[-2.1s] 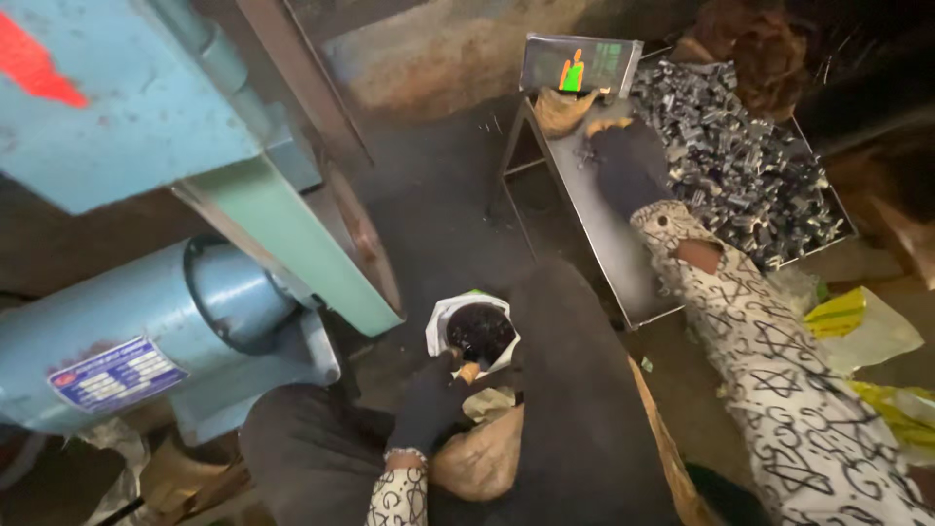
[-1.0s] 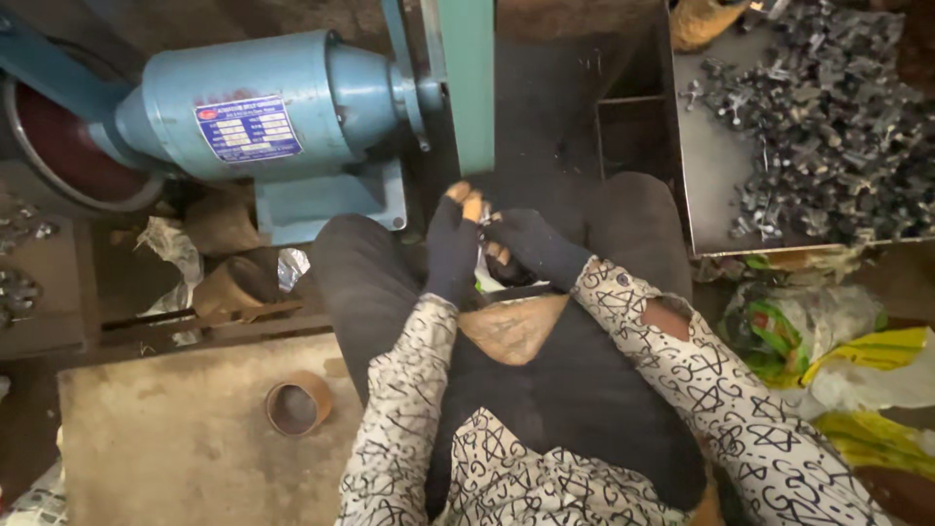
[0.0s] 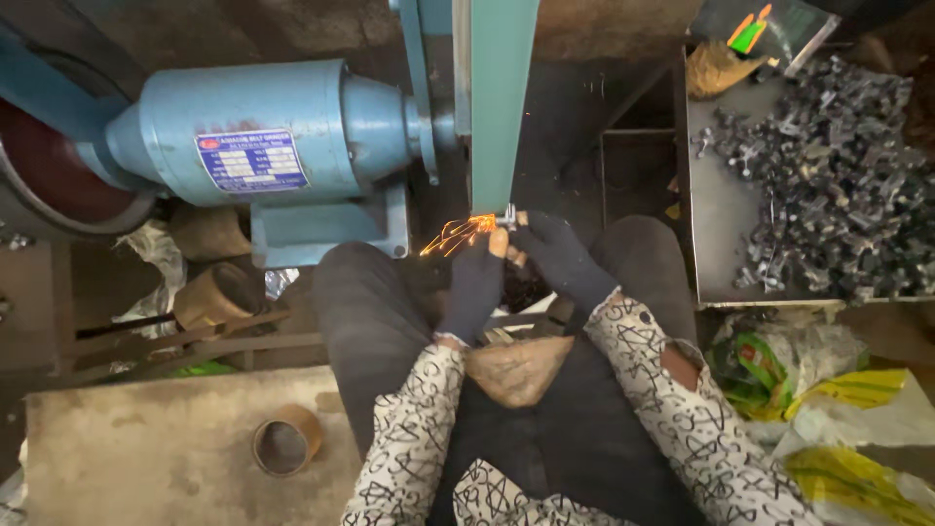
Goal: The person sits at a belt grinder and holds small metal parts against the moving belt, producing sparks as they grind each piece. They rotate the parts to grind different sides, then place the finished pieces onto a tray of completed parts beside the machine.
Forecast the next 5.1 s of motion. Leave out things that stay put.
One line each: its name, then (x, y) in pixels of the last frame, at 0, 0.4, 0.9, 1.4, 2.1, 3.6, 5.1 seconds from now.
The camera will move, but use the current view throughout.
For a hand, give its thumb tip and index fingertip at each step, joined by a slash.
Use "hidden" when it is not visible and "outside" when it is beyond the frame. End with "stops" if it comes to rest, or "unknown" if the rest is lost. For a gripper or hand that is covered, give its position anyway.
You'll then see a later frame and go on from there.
left hand: (502, 237)/(506, 238) (501, 238)/(507, 233) (485, 228)/(498, 226) (508, 230)/(508, 232) (488, 236)/(483, 226) (510, 242)/(524, 249) (504, 237)/(507, 233)
right hand: (513, 231)/(504, 235) (518, 237)/(512, 231) (513, 229)/(506, 232) (529, 226)/(524, 226) (508, 232)/(501, 246) (542, 252)/(532, 250) (517, 238)/(508, 239)

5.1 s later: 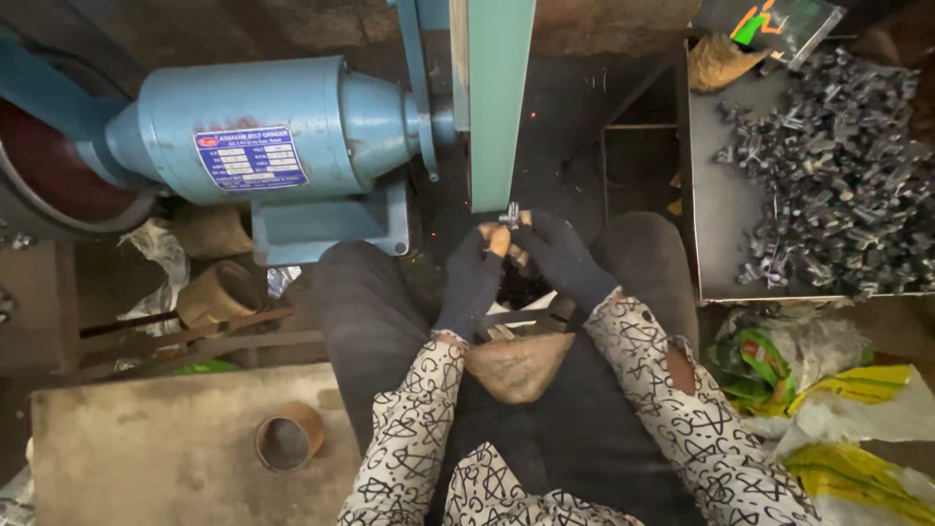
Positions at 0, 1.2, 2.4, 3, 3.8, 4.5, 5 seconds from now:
small metal part: (510, 218) (495, 216) (503, 244) (505, 217) hidden hidden hidden
small metal part: hidden hidden hidden hidden hidden (492, 257) (494, 223)
left hand: (500, 233)/(504, 230) (487, 219)/(489, 230) (493, 248)/(489, 225) (492, 228)/(492, 229) (536, 278)/(524, 266) (483, 243)/(495, 230) (486, 234)/(493, 227)
right hand: (514, 235)/(504, 236) (510, 221)/(507, 217) (511, 248)/(508, 250) (517, 223)/(513, 225) (722, 104)/(727, 94) (502, 280)/(492, 278) (496, 234)/(503, 240)

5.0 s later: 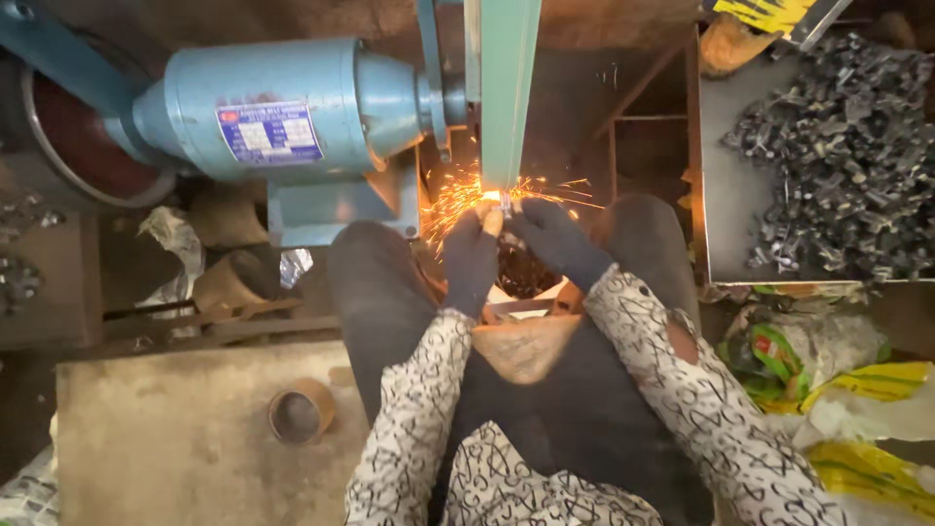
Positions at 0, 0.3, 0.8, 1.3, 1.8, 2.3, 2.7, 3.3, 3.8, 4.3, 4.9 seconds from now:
small metal part: (504, 206) (505, 207) (517, 196) (517, 213) (509, 207) (524, 200) (530, 213) (517, 228) (504, 203) (523, 197) hidden
left hand: (497, 215)/(503, 210) (497, 211)/(494, 206) (512, 216)/(508, 216) (511, 222)/(515, 210) (496, 215)/(507, 211) (506, 210)/(502, 220) (526, 227)/(528, 206) (500, 226)/(500, 210) (492, 206)/(490, 212) (505, 209)/(506, 214) (553, 253)/(549, 251)
right hand: (506, 216)/(513, 224) (506, 219)/(508, 222) (523, 209)/(519, 212) (528, 223)/(528, 212) (523, 215)/(516, 215) (532, 205)/(529, 211) (551, 223)/(548, 207) (526, 245)/(516, 227) (510, 206)/(505, 211) (532, 207)/(529, 204) (718, 151)/(719, 141)

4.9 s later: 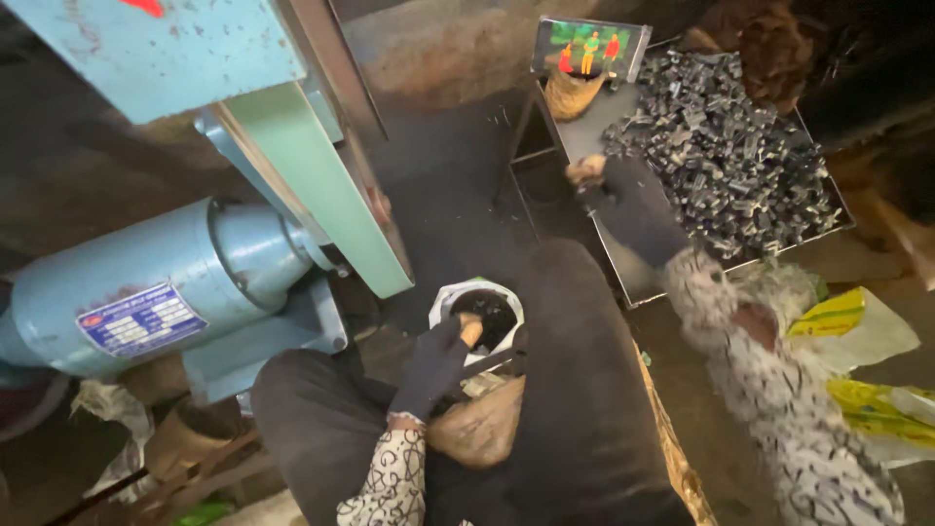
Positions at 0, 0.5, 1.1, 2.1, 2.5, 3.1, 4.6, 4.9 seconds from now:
small metal part: hidden (417, 324) (412, 293) (426, 283) (425, 300) (417, 287) (424, 278) hidden
left hand: (473, 326)/(473, 321) (400, 319)/(407, 304) (406, 306)/(415, 296) (423, 306)/(429, 304) (413, 311)/(418, 296) (409, 296)/(411, 296) (414, 292)/(409, 285) (469, 341)/(459, 329)
right hand: (585, 190)/(583, 181) (431, 339)/(432, 341) (425, 305)/(420, 304) (433, 291)/(424, 293) (437, 311)/(436, 306) (425, 288)/(431, 290) (433, 280)/(430, 280) (562, 209)/(559, 179)

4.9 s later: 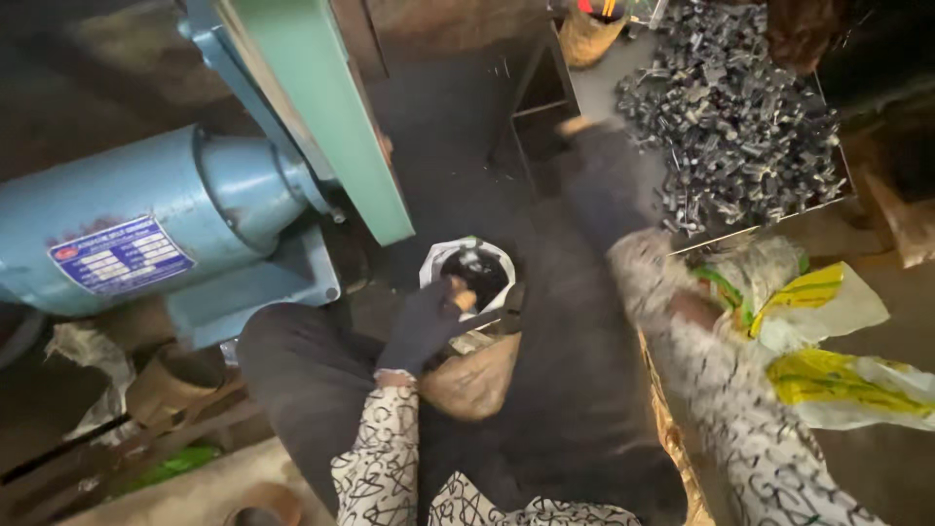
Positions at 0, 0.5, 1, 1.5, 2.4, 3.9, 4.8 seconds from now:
small metal part: hidden hidden (413, 263) (412, 244) (427, 239) (422, 259) hidden
left hand: (466, 297)/(455, 285) (419, 258)/(430, 250) (388, 259)/(395, 248) (405, 257)/(416, 255) (423, 261)/(425, 248) (407, 268)/(398, 246) (456, 288)/(437, 270)
right hand: (571, 165)/(571, 133) (443, 279)/(445, 268) (420, 278)/(416, 288) (418, 254)/(421, 259) (438, 253)/(427, 247) (431, 259)/(424, 266) (551, 161)/(563, 128)

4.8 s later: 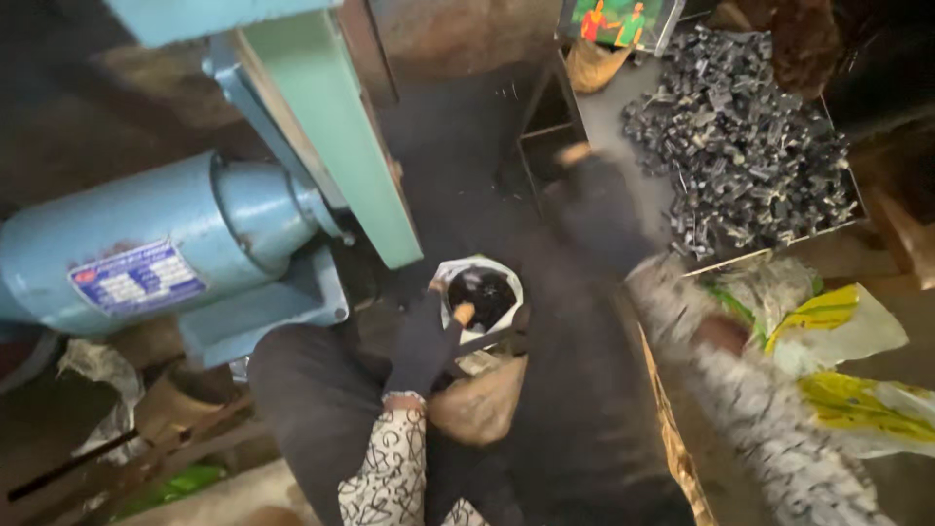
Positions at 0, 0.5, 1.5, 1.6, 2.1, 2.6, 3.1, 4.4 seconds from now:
small metal part: hidden hidden (432, 301) (422, 292) (426, 263) (431, 255) (435, 288) (413, 274)
left hand: (463, 310)/(444, 292) (480, 323)/(460, 303) (418, 291)/(425, 276) (412, 284)/(419, 271) (413, 273)/(415, 272) (433, 275)/(438, 272) (434, 308)/(421, 275) (417, 300)/(419, 277)
right hand: (558, 186)/(570, 155) (608, 90)/(615, 87) (428, 320)/(428, 335) (428, 307)/(424, 318) (424, 272)/(424, 280) (444, 266)/(433, 269) (452, 295)/(435, 281) (429, 299)/(415, 296)

